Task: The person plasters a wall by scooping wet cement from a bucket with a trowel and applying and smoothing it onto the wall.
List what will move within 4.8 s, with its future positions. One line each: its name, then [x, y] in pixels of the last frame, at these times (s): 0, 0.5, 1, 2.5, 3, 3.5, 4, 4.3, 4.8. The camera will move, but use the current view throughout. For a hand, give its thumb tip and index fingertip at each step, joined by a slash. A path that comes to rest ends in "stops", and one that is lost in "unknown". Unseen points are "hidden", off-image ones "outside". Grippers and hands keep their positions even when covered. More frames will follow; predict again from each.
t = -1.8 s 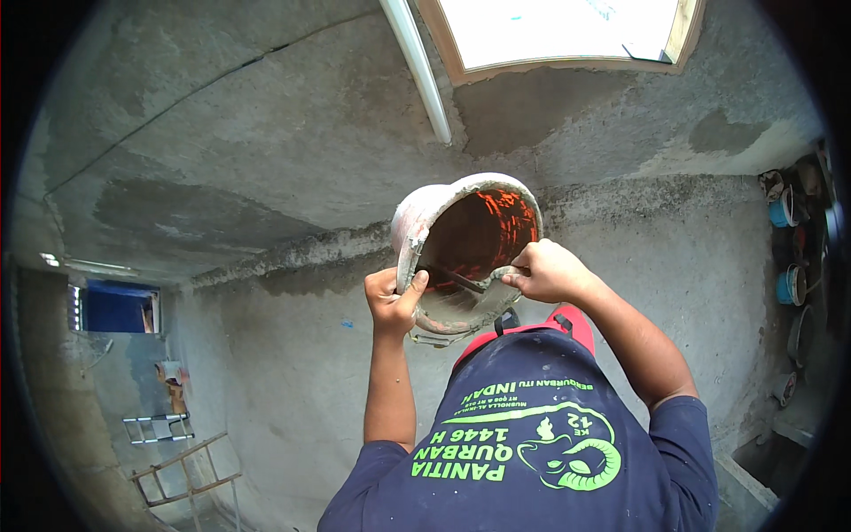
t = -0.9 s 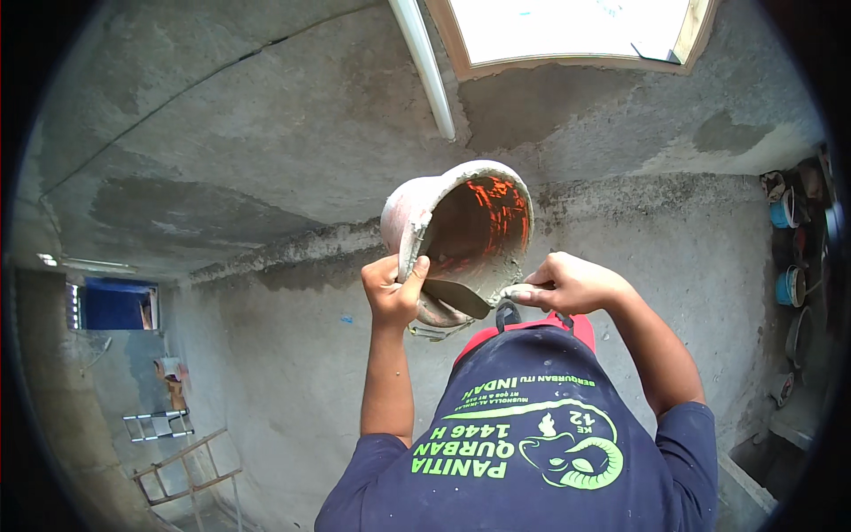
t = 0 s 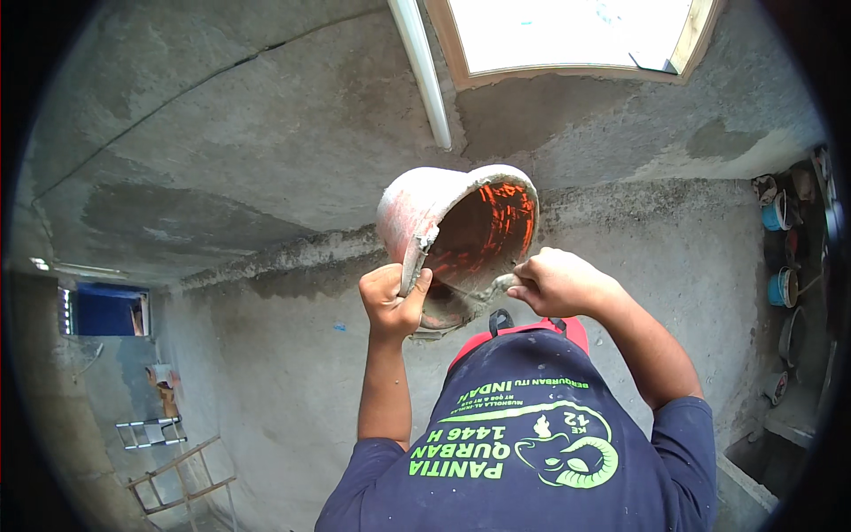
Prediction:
cement-stained orange bucket: [455, 242] [456, 244] [438, 251] [532, 290] [539, 292] [538, 294] [542, 287] [541, 260] [535, 252]
metal masonry trowel: [465, 293] [466, 302] [553, 267] [581, 153] [585, 152] [590, 143] [620, 270] [643, 277] [620, 226]
left hand: [426, 270]/[404, 296] [422, 271]/[403, 301] [401, 274]/[394, 300] [526, 306]/[522, 315] [529, 308]/[524, 318] [529, 310]/[525, 321] [526, 303]/[523, 320] [520, 275]/[516, 295] [509, 270]/[505, 290]
right hand: [520, 289]/[538, 288] [527, 296]/[548, 298] [598, 303]/[572, 321] [583, 182]/[588, 175] [586, 179]/[590, 170] [601, 173]/[605, 163] [630, 299]/[639, 297] [651, 316]/[660, 312] [634, 264]/[639, 263]

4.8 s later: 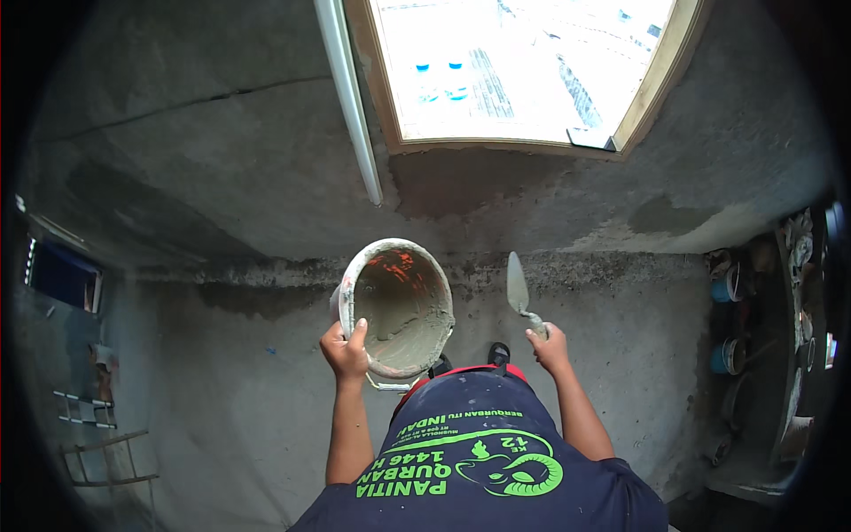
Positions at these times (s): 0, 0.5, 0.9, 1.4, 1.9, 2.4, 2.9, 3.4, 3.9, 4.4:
cement-stained orange bucket: [394, 309] [385, 313] [392, 299] [406, 294] [413, 281] [420, 279] [405, 275] [386, 326] stops
metal masonry trowel: [519, 294] [495, 297] [423, 314] [409, 317] [464, 300] [486, 275] [503, 203] [509, 205] [505, 201] [535, 196]
left hand: [363, 321]/[358, 338] [358, 328]/[357, 341] [366, 323]/[360, 347] [377, 314]/[366, 337] [371, 300]/[365, 329] [386, 302]/[388, 329] [372, 300]/[377, 315] [354, 349]/[359, 355] [357, 348]/[359, 351] [359, 353]/[363, 359]
right hand: [527, 334]/[536, 334] [518, 331]/[523, 321] [468, 314]/[466, 301] [445, 298]/[449, 298] [519, 329]/[501, 320] [526, 293]/[524, 277] [523, 238]/[525, 225] [529, 222]/[532, 213] [524, 216]/[528, 207] [547, 216]/[554, 206]

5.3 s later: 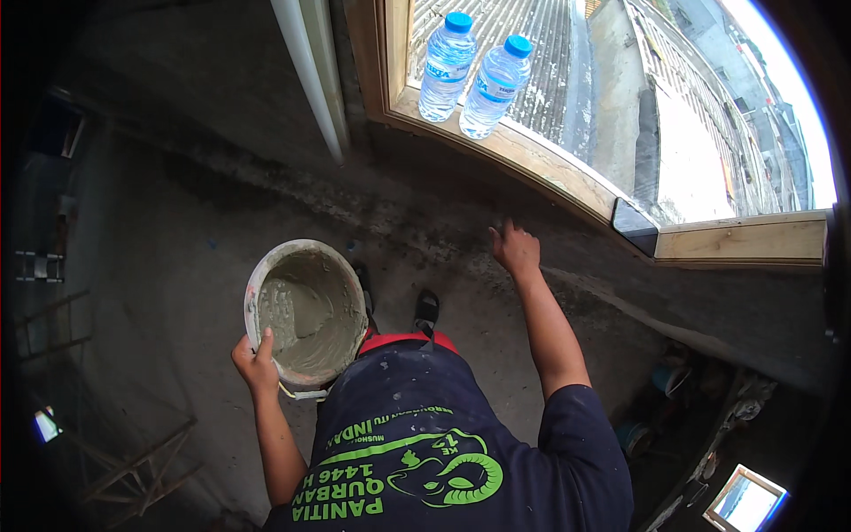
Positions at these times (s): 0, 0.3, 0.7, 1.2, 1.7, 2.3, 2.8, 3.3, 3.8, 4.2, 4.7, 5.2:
cement-stained orange bucket: [306, 314] [303, 311] [304, 313] [306, 310] [306, 314] [307, 311] [310, 310] [306, 309] [312, 309] [322, 311] [325, 318] [312, 327]
metal masonry trowel: [495, 210] [517, 206] [527, 207] [502, 195] [505, 191] [507, 217] [502, 198] [512, 186] [538, 191] [506, 186] [538, 283] [424, 337]
left hand: [266, 331]/[268, 336] [266, 332]/[268, 337] [266, 332]/[269, 337] [267, 331]/[270, 340] [270, 333]/[272, 338] [271, 327]/[274, 333] [273, 326]/[275, 334] [273, 328]/[276, 331] [273, 326]/[276, 329] [282, 327]/[283, 329] [283, 337]/[285, 340] [273, 336]/[269, 354]
right hand: [495, 232]/[508, 224] [518, 241]/[530, 230] [531, 251]/[542, 238] [507, 232]/[520, 222] [504, 223]/[518, 213] [520, 244]/[530, 235] [509, 227]/[522, 218] [520, 226]/[532, 215] [543, 230]/[555, 218] [515, 231]/[528, 219] [538, 311]/[554, 306] [459, 381]/[464, 370]

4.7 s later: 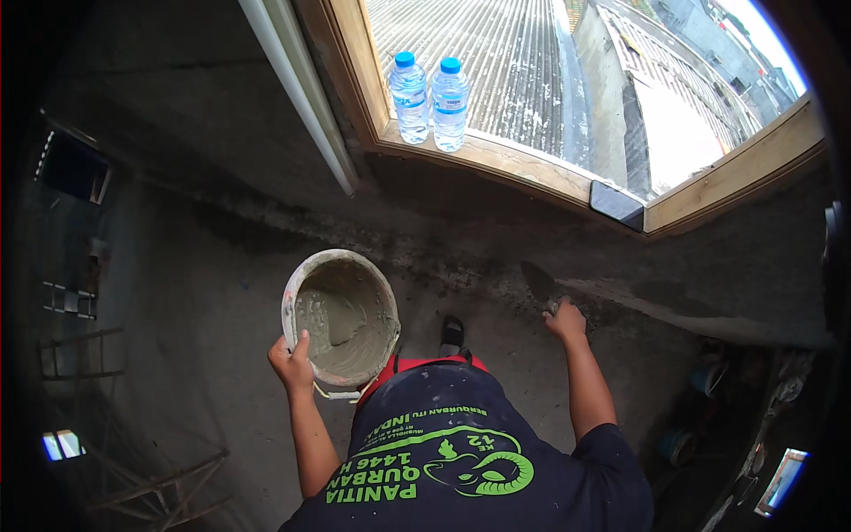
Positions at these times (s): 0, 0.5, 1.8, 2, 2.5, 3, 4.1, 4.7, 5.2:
cement-stained orange bucket: [340, 318] [327, 321] [320, 336] [320, 333] [333, 298] [330, 332] [328, 359] [323, 371] [327, 374]
metal masonry trowel: [543, 287] [432, 336] [328, 351] [325, 350] [424, 329] [469, 243] [475, 241] [492, 222] [484, 223]
left hand: [304, 333]/[306, 337] [294, 329]/[290, 346] [285, 340]/[270, 354] [289, 334]/[274, 348] [296, 304]/[285, 324] [293, 344]/[294, 349] [293, 381]/[293, 377] [291, 389]/[292, 388] [293, 395]/[294, 393]
right hand: [546, 313]/[561, 307] [466, 375]/[472, 367] [365, 348]/[383, 358] [367, 351]/[377, 369] [461, 364]/[434, 372] [492, 282]/[499, 265] [491, 265]/[494, 249] [501, 254]/[505, 236] [496, 250]/[500, 233]

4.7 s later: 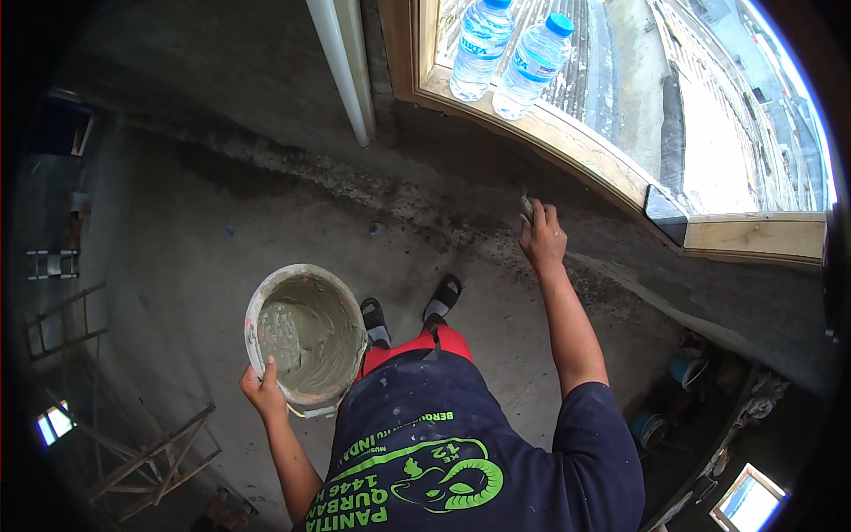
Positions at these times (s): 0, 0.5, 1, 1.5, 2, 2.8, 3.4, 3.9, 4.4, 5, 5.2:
cement-stained orange bucket: [306, 335] [309, 339] [306, 340] [309, 340] [312, 340] [310, 339] [317, 336] [328, 331] [330, 331] [334, 322] [336, 321]
metal masonry trowel: [520, 184] [510, 183] [526, 184] [545, 187] [524, 179] [525, 173] [553, 198] [552, 207] [556, 206] [560, 218] [556, 204]
left hand: [269, 357]/[270, 354] [272, 364]/[272, 359] [271, 366]/[271, 362] [276, 366]/[276, 360] [276, 362]/[278, 362] [273, 361]/[276, 361] [278, 357]/[280, 359] [287, 351]/[288, 357] [292, 352]/[294, 353] [294, 346]/[296, 345] [294, 342]/[296, 342]
right hand: [523, 221]/[532, 203] [517, 215]/[525, 198] [532, 216]/[540, 199] [553, 223]/[561, 206] [531, 209]/[537, 192] [525, 216]/[534, 199] [552, 228]/[558, 211] [556, 234]/[561, 217] [568, 247]/[575, 231] [570, 255]/[576, 237] [567, 241]/[574, 221]

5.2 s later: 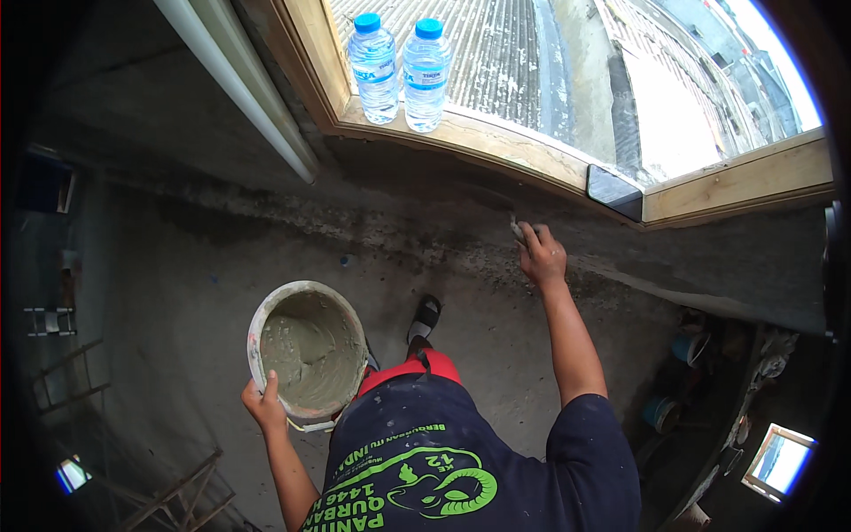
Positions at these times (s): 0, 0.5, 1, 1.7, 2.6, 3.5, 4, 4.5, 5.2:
cement-stained orange bucket: [307, 350] [306, 351] [293, 352] [265, 381] [297, 353] [322, 333] stops
metal masonry trowel: [505, 210] [553, 328] [460, 417] [449, 387] [433, 230] [469, 212] [441, 217] [442, 217] [494, 204]
left hand: [270, 371]/[273, 371] [270, 367]/[272, 372] [267, 356]/[266, 363] [242, 387]/[241, 381] [264, 369]/[265, 366] [294, 346]/[289, 357] [297, 345]/[291, 355] [293, 349]/[285, 361] [293, 348]/[283, 359]
right hand: [523, 244]/[525, 223] [545, 343]/[558, 335] [456, 437]/[467, 440] [447, 408]/[460, 411] [425, 273]/[436, 269] [450, 237]/[458, 227] [440, 239]/[454, 232] [443, 241]/[456, 235] [468, 233]/[482, 228]

